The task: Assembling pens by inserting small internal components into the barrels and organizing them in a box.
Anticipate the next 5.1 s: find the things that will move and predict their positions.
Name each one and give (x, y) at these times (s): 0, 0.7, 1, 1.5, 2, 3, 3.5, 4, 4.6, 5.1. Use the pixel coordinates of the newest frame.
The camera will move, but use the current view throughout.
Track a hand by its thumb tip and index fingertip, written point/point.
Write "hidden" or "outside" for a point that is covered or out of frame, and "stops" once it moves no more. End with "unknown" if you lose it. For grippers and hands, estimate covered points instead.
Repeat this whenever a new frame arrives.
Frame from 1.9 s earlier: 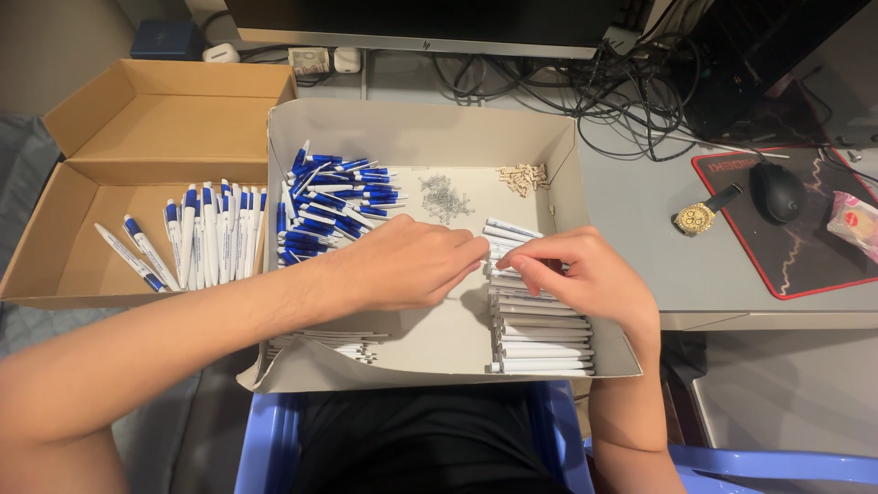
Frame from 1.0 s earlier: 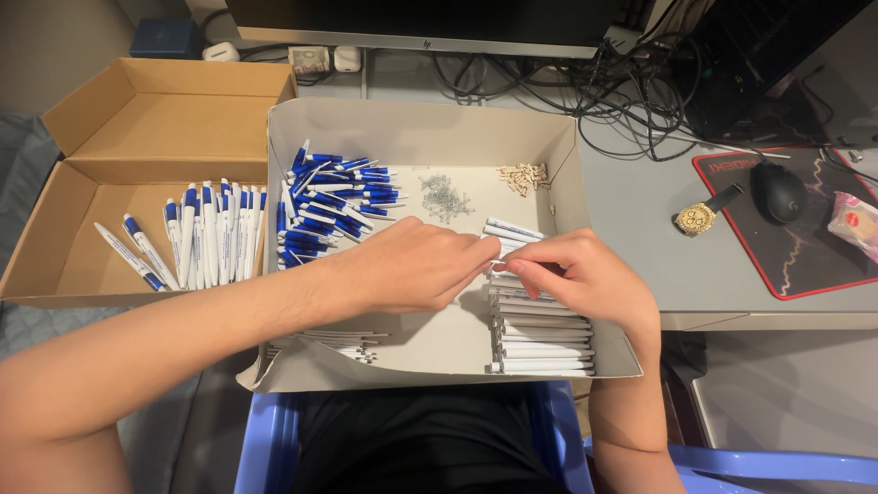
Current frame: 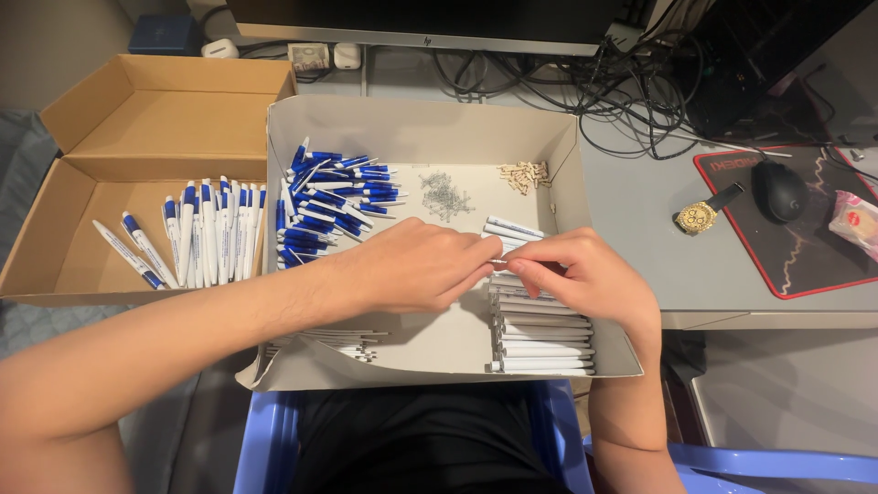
white pen barrel: (514, 226) (514, 226) (514, 226) (514, 226) (514, 226) (524, 215) (528, 215) (530, 218) (529, 215) (513, 183)
thin white ink refill: (495, 261) (482, 212) (481, 201) (494, 211) (494, 209) (494, 195) (498, 202) hidden hidden hidden
left hand: (484, 265)/(490, 259) (466, 215)/(477, 212) (470, 205)/(475, 194) (478, 216)/(482, 209) (481, 217)/(488, 209) (496, 200)/(500, 203) (498, 206)/(500, 199) (499, 205)/(513, 187) (502, 211)/(522, 191) (476, 188)/(490, 168)
right hand: (517, 261)/(510, 283) (512, 268)/(539, 299) (515, 279)/(542, 306) (519, 276)/(540, 304) (519, 273)/(538, 303) (514, 268)/(543, 299) (515, 267)/(552, 300) (515, 267)/(550, 299) (515, 267)/(551, 299) (520, 262)/(521, 278)

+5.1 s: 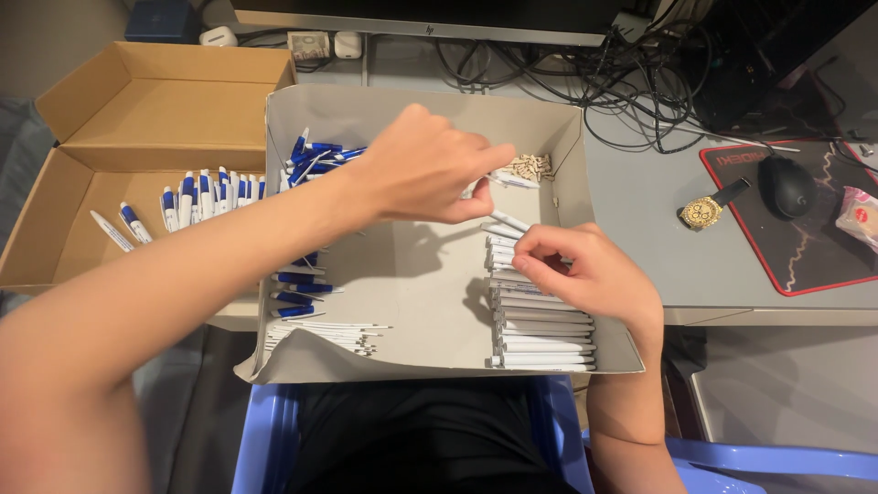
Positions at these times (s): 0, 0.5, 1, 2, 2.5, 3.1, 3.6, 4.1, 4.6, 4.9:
white pen barrel: (513, 180) (487, 228) (489, 242) (484, 246) (486, 255) (445, 267) (439, 270) (430, 259) (421, 262) (422, 260)
left hand: (476, 183)/(491, 163) (441, 226)/(448, 213) (438, 230)/(454, 213) (421, 231)/(443, 213) (434, 230)/(429, 233) (422, 229)/(410, 237) (412, 227)/(410, 241) (405, 231)/(416, 241) (433, 244)/(421, 243) (437, 235)/(437, 232)
right hand: (521, 259)/(522, 275) (519, 260)/(509, 225) (515, 263)/(511, 276) (514, 265)/(523, 282) (513, 270)/(504, 272) (513, 265)/(495, 265) (513, 265)/(496, 267) (540, 220)/(516, 218) (539, 168)/(541, 173) (536, 165)/(536, 164)

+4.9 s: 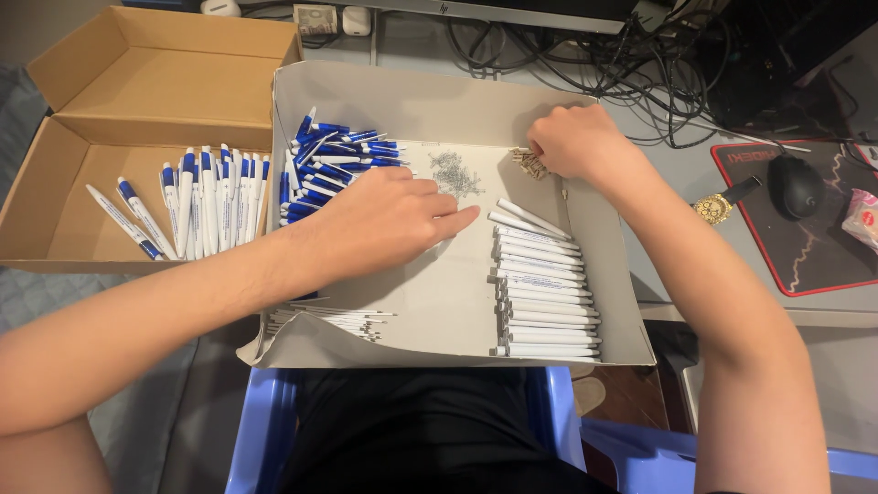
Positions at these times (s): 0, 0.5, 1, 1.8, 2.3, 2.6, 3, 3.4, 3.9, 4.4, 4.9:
white pen barrel: (432, 249) (434, 244) (440, 240) (417, 266) (422, 258) (433, 246) (422, 267) (420, 269) (424, 264) (433, 252) (435, 234)
small beige plastic pen insert: hidden hidden hidden (473, 196) hidden hidden hidden (448, 244) hidden hidden hidden
left hand: (448, 224)/(449, 221) (449, 224)/(459, 211) (445, 226)/(456, 222) (420, 256)/(426, 234) (426, 248)/(440, 236) (428, 254)/(443, 240) (427, 258)/(438, 249) (431, 262)/(440, 251) (431, 258)/(446, 248) (429, 250)/(446, 215) (427, 237)/(429, 230)
right hand: (546, 156)/(545, 155) (550, 161)/(556, 163) (541, 155)/(546, 154) (469, 205)/(452, 221) (474, 196)/(436, 202) (470, 209)/(464, 225) (447, 237)/(463, 249) (456, 228)/(475, 241) (444, 236)/(475, 248) (451, 235)/(472, 247) (450, 245)/(454, 235)

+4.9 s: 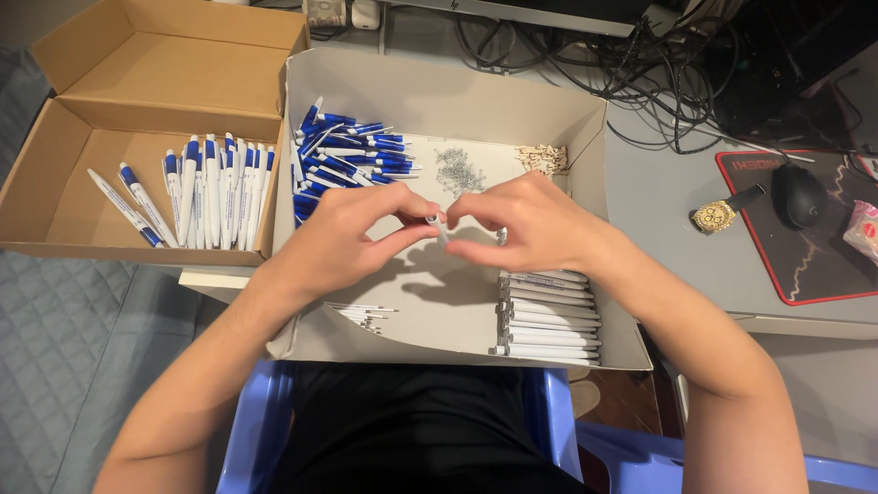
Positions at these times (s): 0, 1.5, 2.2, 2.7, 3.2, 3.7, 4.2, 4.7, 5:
white pen barrel: (440, 229) (527, 198) (527, 201) (512, 207) (475, 230) (465, 226) (460, 244) (447, 248) (440, 250)
left hand: (432, 232)/(434, 224) (375, 226)/(388, 220) (376, 228)/(390, 222) (389, 232)/(405, 225) (433, 247)/(431, 227) (445, 225)/(447, 215) (467, 227)/(473, 215) (442, 227)/(444, 227) (383, 299)/(382, 282)
right hand: (455, 240)/(459, 231) (530, 203)/(551, 195) (529, 208)/(547, 199) (517, 213)/(538, 204) (476, 240)/(500, 229) (470, 233)/(478, 238) (469, 246)/(474, 247) (472, 226)/(467, 240) (496, 214)/(464, 216)

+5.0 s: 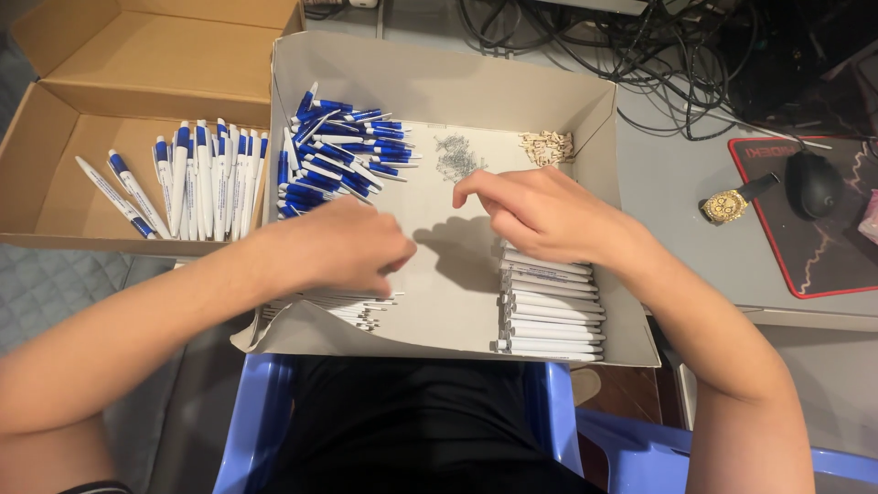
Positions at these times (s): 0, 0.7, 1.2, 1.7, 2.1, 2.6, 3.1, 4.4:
white pen barrel: (440, 242) (423, 246) (437, 236) (442, 238) (441, 241) (441, 242) (442, 243) (449, 241)
left hand: (382, 291)/(381, 273) (443, 227)/(443, 226) (444, 224)/(451, 212) (446, 231)/(454, 226) (443, 231)/(453, 225) (443, 231)/(453, 228) (443, 232)/(452, 231) (356, 182)/(369, 173)
right hand: (499, 203)/(465, 205) (486, 193)/(474, 190) (492, 188)/(445, 178) (479, 203)/(462, 208) (478, 211)/(457, 212) (471, 211)/(453, 219) (469, 214)/(452, 225) (472, 233)/(458, 226)

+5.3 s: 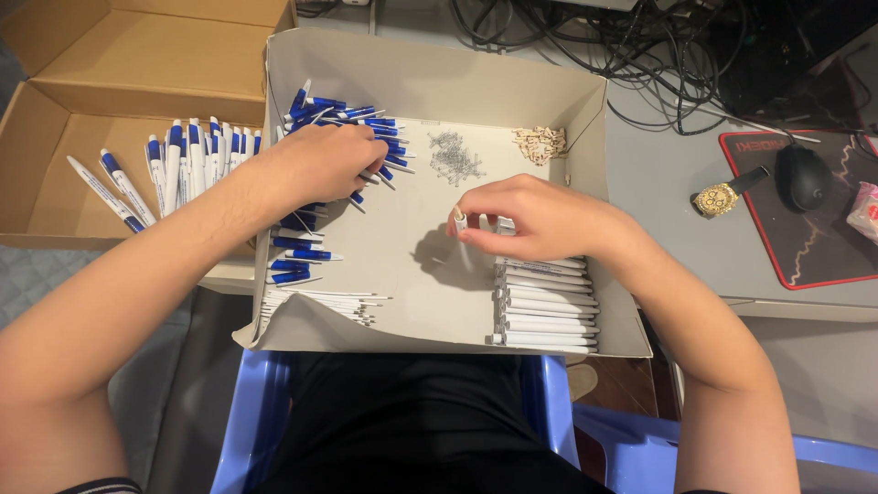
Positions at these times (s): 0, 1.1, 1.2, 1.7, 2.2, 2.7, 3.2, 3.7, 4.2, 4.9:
white pen barrel: (462, 240) (465, 208) (465, 203) (473, 187) (475, 193) (478, 198) (481, 212) (474, 206) (464, 218) (470, 223)
small beige plastic pen insert: (458, 214) (442, 201) (443, 197) (448, 180) (448, 187) (444, 194) hidden hidden hidden hidden
blue pen top with white clip: hidden (382, 157) (387, 154) (416, 170) (429, 186) (429, 191) (431, 209) (407, 197) (398, 211) (406, 221)
left hand: (353, 180)/(362, 173) (375, 163)/(378, 157) (383, 157)/(385, 150) (414, 167)/(424, 167) (423, 187)/(430, 183) (425, 192)/(429, 190) (440, 223)/(446, 215) (416, 206)/(423, 203) (401, 213)/(407, 221) (408, 216)/(410, 231)
right hand: (461, 236)/(457, 238) (468, 211)/(454, 216) (469, 206)/(453, 211) (472, 186)/(457, 194) (467, 194)/(457, 202) (467, 202)/(459, 208) (465, 223)/(445, 192) (498, 215)/(477, 172) (511, 230)/(500, 213) (517, 224)/(499, 221)

